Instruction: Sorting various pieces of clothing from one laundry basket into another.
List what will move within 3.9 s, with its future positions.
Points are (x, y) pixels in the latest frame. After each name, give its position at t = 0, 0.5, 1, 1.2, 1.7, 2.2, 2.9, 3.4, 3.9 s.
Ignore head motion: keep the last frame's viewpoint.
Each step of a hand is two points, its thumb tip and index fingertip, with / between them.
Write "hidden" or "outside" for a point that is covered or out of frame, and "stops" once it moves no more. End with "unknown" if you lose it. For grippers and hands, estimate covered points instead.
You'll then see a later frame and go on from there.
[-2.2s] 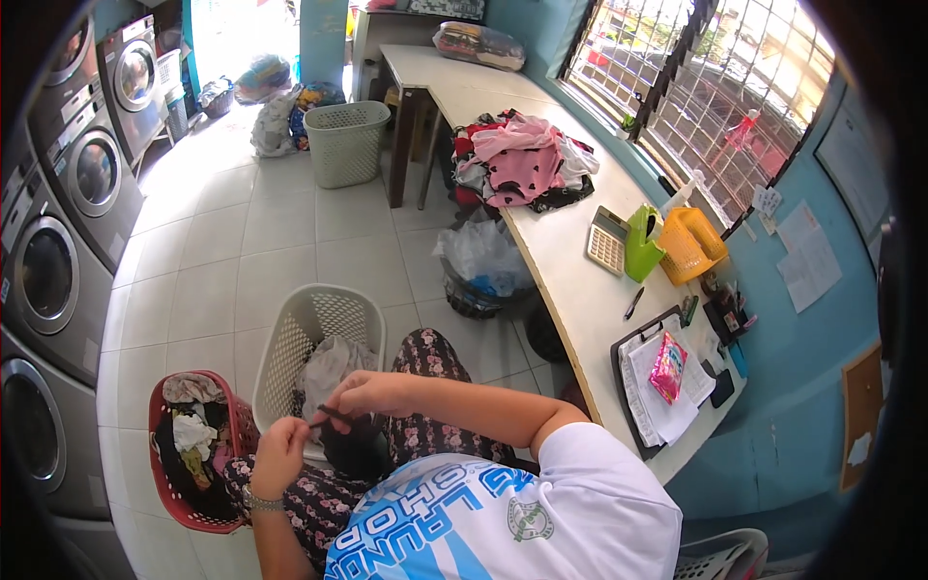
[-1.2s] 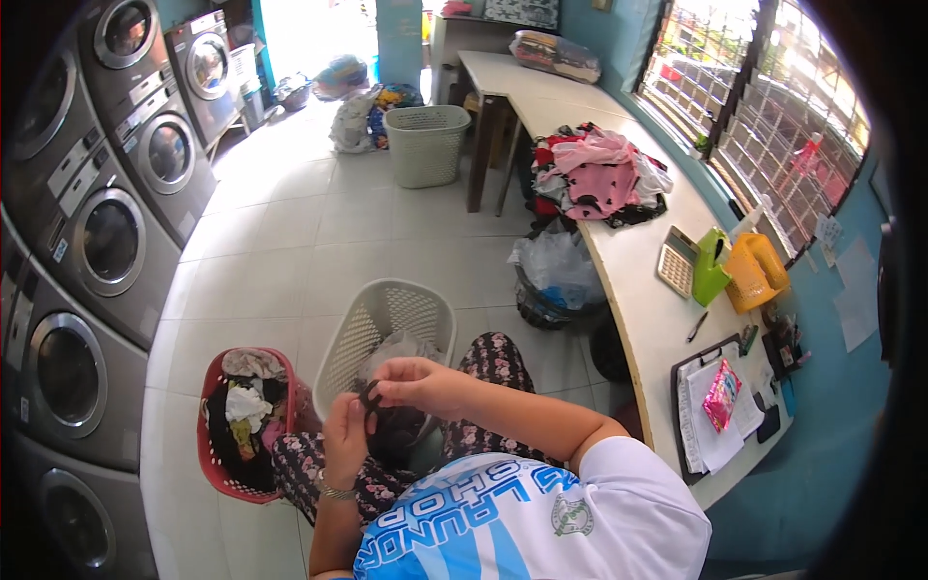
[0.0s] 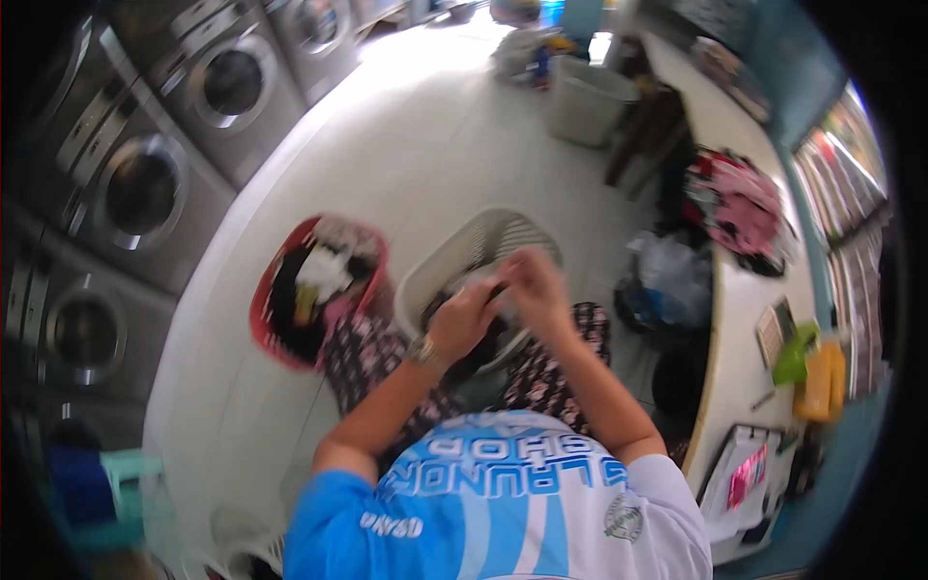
small black garment with ties: (476, 342) (467, 305) stops
white garment: (325, 271) (325, 271) (317, 280) (356, 303) (529, 303) (482, 264) (482, 314) stops
large black garment: (286, 297) (286, 297) (286, 297) (286, 297) (286, 297) (286, 297) (307, 300) (449, 298) (515, 333)
left hand: (504, 306)/(498, 282) (359, 293)/(349, 288) (332, 278)/(335, 290) (424, 322)/(429, 338) (458, 345)/(461, 326) (365, 245)/(366, 228) (332, 327)/(331, 326) (503, 382)/(510, 376) (437, 392)/(445, 343)
right hand: (509, 276)/(510, 266) (521, 346)/(522, 317) (500, 365)/(496, 335) (437, 369)/(420, 325) (579, 244)/(533, 242) (610, 213)/(588, 222) (545, 311)/(540, 300) (480, 329)/(471, 305) (539, 328)/(536, 297)

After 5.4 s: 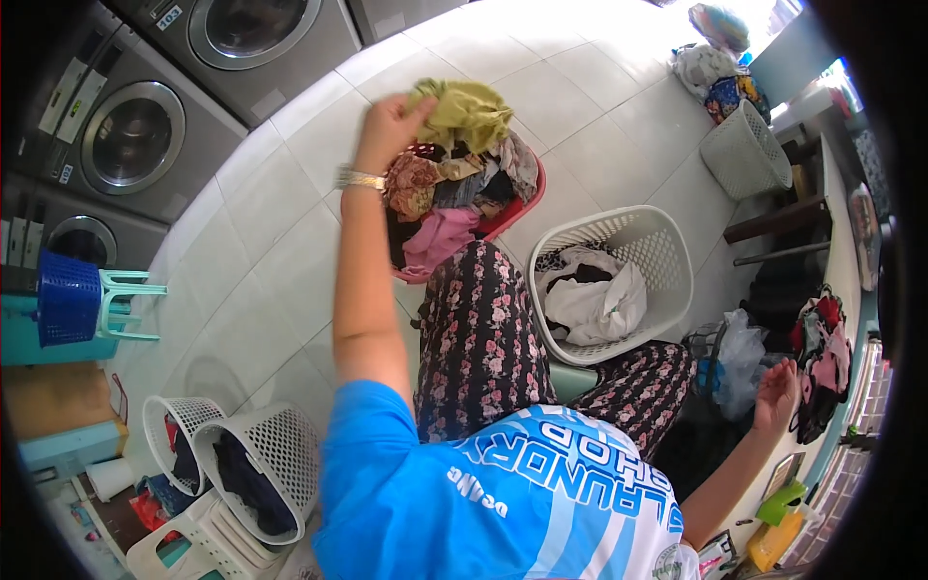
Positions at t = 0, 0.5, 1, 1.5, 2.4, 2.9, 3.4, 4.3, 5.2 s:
olive-yellow garment: (461, 113) (586, 301) (647, 333) (666, 292) (626, 338) (680, 314) (616, 332) (605, 314) (605, 314)
pink towel: (439, 236) (439, 236) (439, 236) (439, 236) (439, 236) (439, 236) (439, 236) (464, 200) (700, 312)
left hand: (432, 101)/(424, 114) (632, 348)/(638, 313) (599, 358)/(589, 333) (528, 220)/(527, 165) (589, 298)/(601, 293) (607, 229)/(615, 203) (575, 305)/(569, 303) (453, 204)/(448, 201) (557, 257)/(566, 278)
right hand: (788, 371)/(790, 359) (624, 306)/(602, 297) (762, 313)/(751, 303) (784, 325)/(769, 301) (690, 354)/(683, 337) (769, 359)/(762, 337) (678, 343)/(672, 328) (639, 356)/(644, 326) (747, 313)/(736, 285)

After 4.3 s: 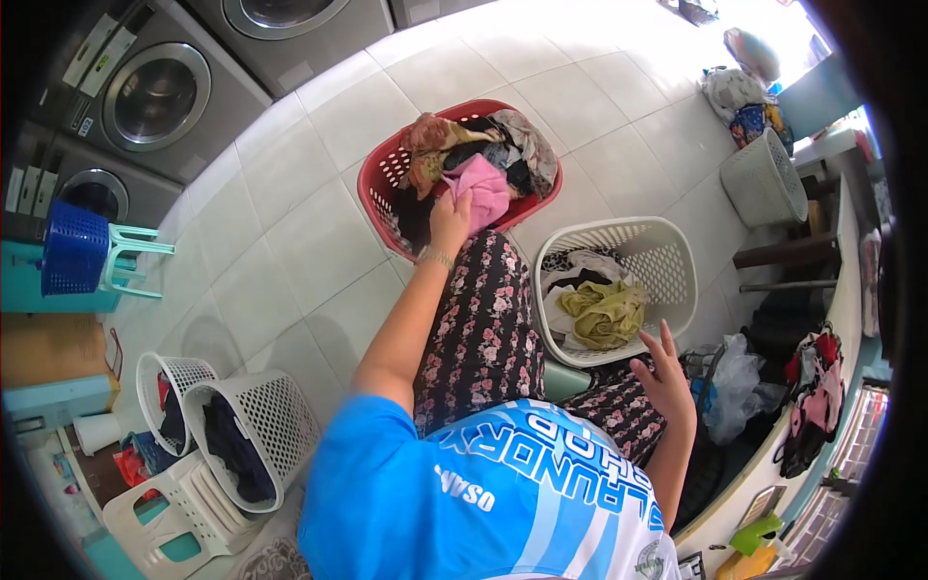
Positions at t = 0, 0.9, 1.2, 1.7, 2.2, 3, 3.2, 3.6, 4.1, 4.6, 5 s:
pink towel: (480, 188) (699, 325) (646, 331) (708, 342) (631, 323) stops
beige floral cloth: (432, 148) (432, 148) (432, 148) (432, 148) (432, 148) (492, 188) (670, 278) (692, 287) (668, 313) (640, 315) (630, 340)
black bra: (412, 217) (412, 217) (412, 217) (412, 217) (412, 217) (452, 186) (582, 309) (611, 310) (729, 306) stops
blue-grey patterned garment: (502, 155) (502, 155) (502, 155) (502, 155) (493, 179) (517, 191) stops
left hand: (469, 192)/(464, 189) (564, 252)/(570, 275) (614, 326)/(627, 311) (496, 177)/(484, 156) (489, 229)/(472, 226) (415, 183)/(434, 182) (530, 272)/(543, 281) (552, 230)/(575, 241) (622, 313)/(622, 330) (592, 232)/(602, 237) (604, 295)/(604, 292)
right hand: (634, 364)/(643, 335) (746, 337)/(738, 306) (644, 336)/(628, 318) (750, 348)/(737, 326) (657, 346)/(647, 341) (658, 341)/(651, 329) (630, 333)/(624, 291) (688, 316)/(691, 292) (686, 324)/(694, 308) (723, 349)/(709, 348) (666, 347)/(675, 317)

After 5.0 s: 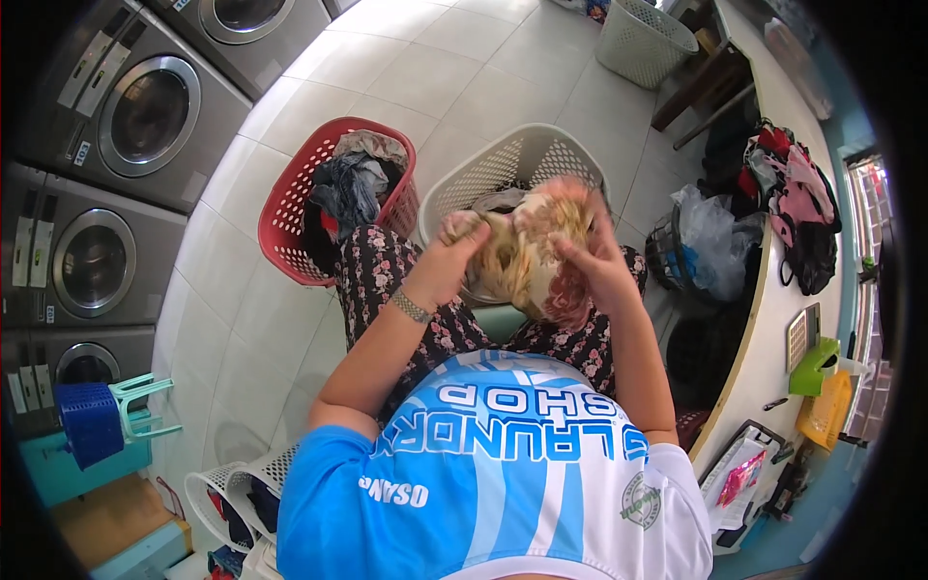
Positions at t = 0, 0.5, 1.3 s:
beige floral cloth: (539, 254) (533, 253) (493, 216)
left hand: (479, 228)/(486, 224) (453, 233)/(463, 237) (325, 189)/(325, 194)
right hand: (567, 241)/(568, 206) (603, 214)/(594, 210) (560, 230)/(558, 210)

